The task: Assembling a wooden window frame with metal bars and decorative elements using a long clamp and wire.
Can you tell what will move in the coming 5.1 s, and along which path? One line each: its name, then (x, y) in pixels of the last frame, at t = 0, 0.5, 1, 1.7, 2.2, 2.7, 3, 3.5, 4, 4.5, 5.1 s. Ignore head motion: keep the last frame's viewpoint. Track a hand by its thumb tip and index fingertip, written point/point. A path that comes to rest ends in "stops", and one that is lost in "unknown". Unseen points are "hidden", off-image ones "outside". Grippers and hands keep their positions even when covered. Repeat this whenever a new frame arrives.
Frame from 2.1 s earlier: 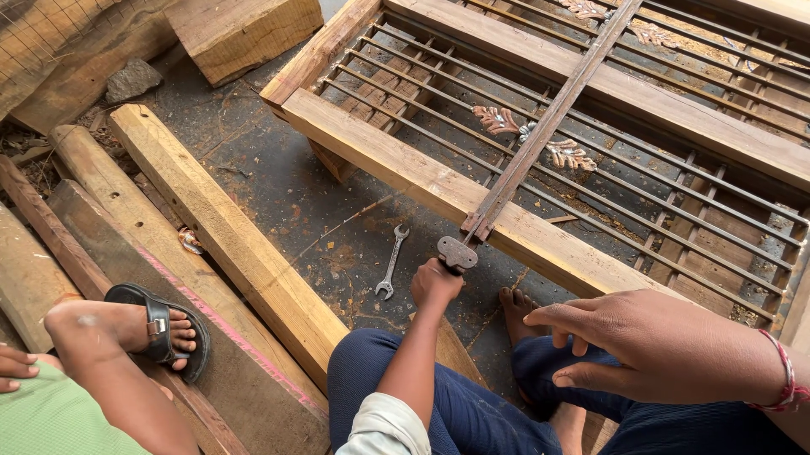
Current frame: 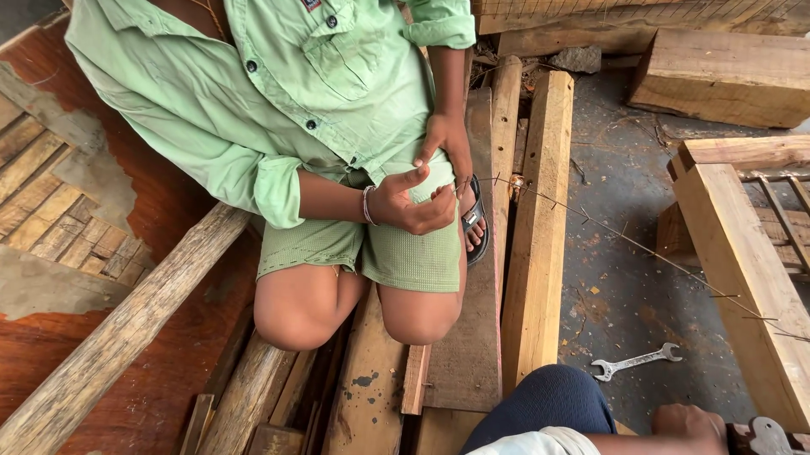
metal screw handle of the bar clamp: (734, 436) (734, 447) (726, 452) (708, 431) (706, 434) (701, 433) (706, 435) (681, 432) (689, 424) (688, 422) (694, 416)
left hand: (717, 447)/(705, 435) outside/(710, 449) outside/(701, 451) (727, 447)/(694, 429) (719, 446)/(692, 435) (710, 445)/(684, 435) (711, 447)/(683, 435) (689, 443)/(668, 434) (698, 441)/(671, 427) (689, 434)/(669, 422) (700, 431)/(678, 417)

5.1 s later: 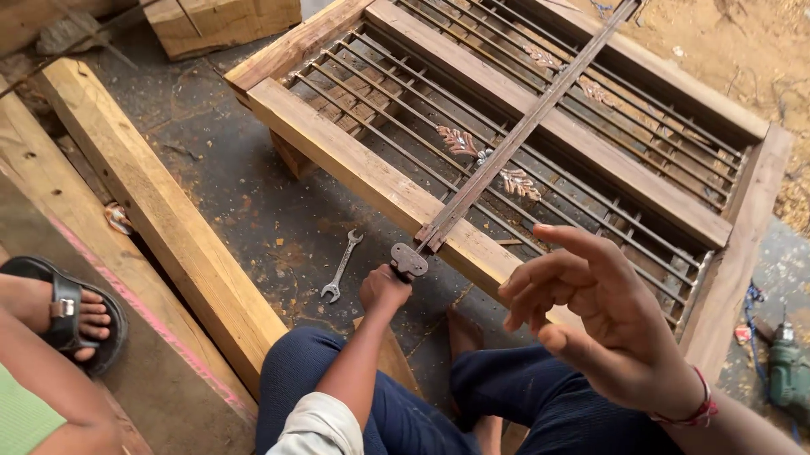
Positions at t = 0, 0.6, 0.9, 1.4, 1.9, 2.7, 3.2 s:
left hand: (407, 278)/(395, 280) (407, 279)/(393, 279) (414, 282)/(399, 281) (420, 288)/(409, 288) (414, 284)/(400, 283) (398, 288)/(384, 278) (400, 289)/(391, 283)
right hand: (551, 337)/(544, 232) (549, 334)/(528, 289) (551, 334)/(529, 288) (548, 325)/(535, 283) (574, 328)/(560, 284) (699, 239)/(628, 192) (620, 241)/(580, 212)

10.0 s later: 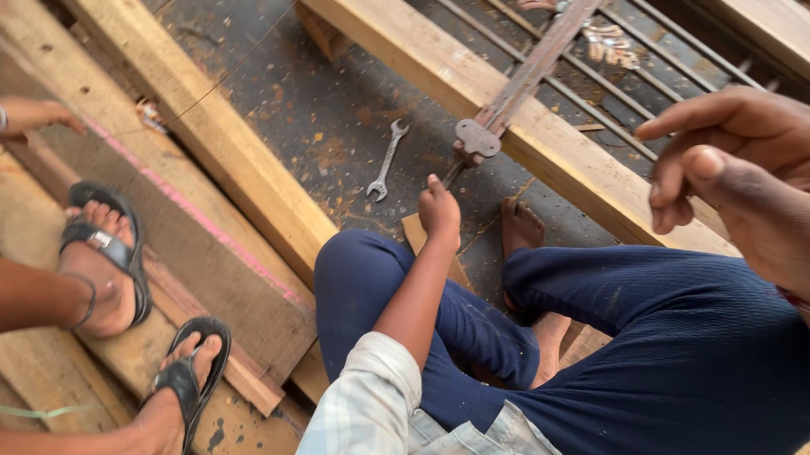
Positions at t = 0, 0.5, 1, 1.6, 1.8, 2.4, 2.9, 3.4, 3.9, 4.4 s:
left hand: (435, 176)/(449, 198) (434, 180)/(446, 187) (422, 177)/(441, 195) (432, 181)/(437, 181) (420, 178)/(442, 198) (417, 178)/(451, 197) (460, 172)/(437, 161) (447, 176)/(419, 162) (442, 178)/(412, 169) (419, 179)/(426, 181)
right hand: (702, 151)/(656, 131) (717, 166)/(664, 140) (723, 166)/(666, 138) (727, 176)/(679, 144) (722, 172)/(674, 144) (741, 171)/(685, 137) (741, 173)/(685, 139) (730, 174)/(678, 136) (713, 181)/(668, 145) (706, 184)/(665, 148)

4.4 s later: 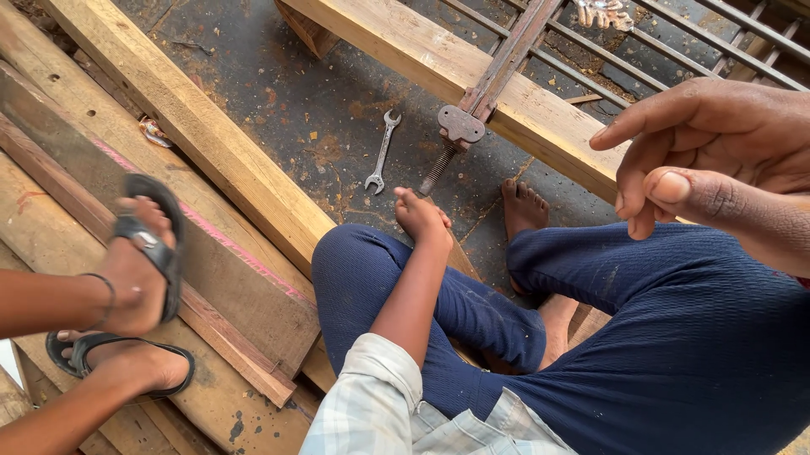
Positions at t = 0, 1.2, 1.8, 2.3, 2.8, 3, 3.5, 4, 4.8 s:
left hand: (405, 187)/(415, 187) (435, 175)/(426, 197) (437, 177)/(424, 201) (441, 182)/(428, 205) (433, 194)/(412, 170) (434, 193)/(398, 172) (398, 181)/(420, 197) (421, 189)/(431, 195) (408, 190)/(432, 212)
right hand: (652, 175)/(614, 139) (667, 224)/(619, 181) (647, 158)/(600, 132) (666, 202)/(599, 178) (716, 214)/(629, 182) (721, 210)/(641, 180) (733, 206)/(652, 175) outside outside

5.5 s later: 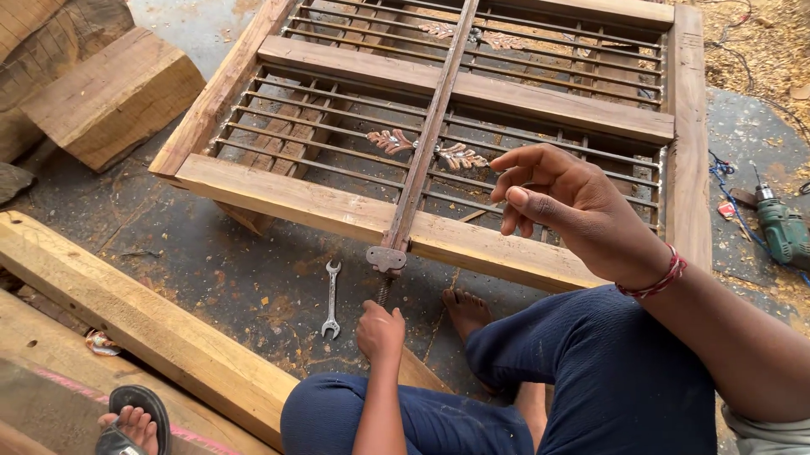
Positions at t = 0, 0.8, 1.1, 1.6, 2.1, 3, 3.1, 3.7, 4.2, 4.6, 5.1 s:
left hand: (396, 309)/(373, 313) (407, 304)/(407, 312) (404, 291)/(376, 287) (395, 302)/(371, 276) (394, 307)/(380, 279) (388, 307)/(387, 283) (393, 306)/(376, 274) (408, 311)/(371, 267) (403, 303)/(377, 269) (399, 300)/(375, 267) (393, 303)/(379, 271)
right hand: (519, 194)/(496, 167) (519, 202)/(495, 184) (507, 204)/(484, 188) (516, 209)/(492, 200) (515, 207)/(495, 200) (543, 181)/(517, 158) (540, 184)/(516, 166) (531, 193)/(507, 180) (529, 194)/(506, 187) stops

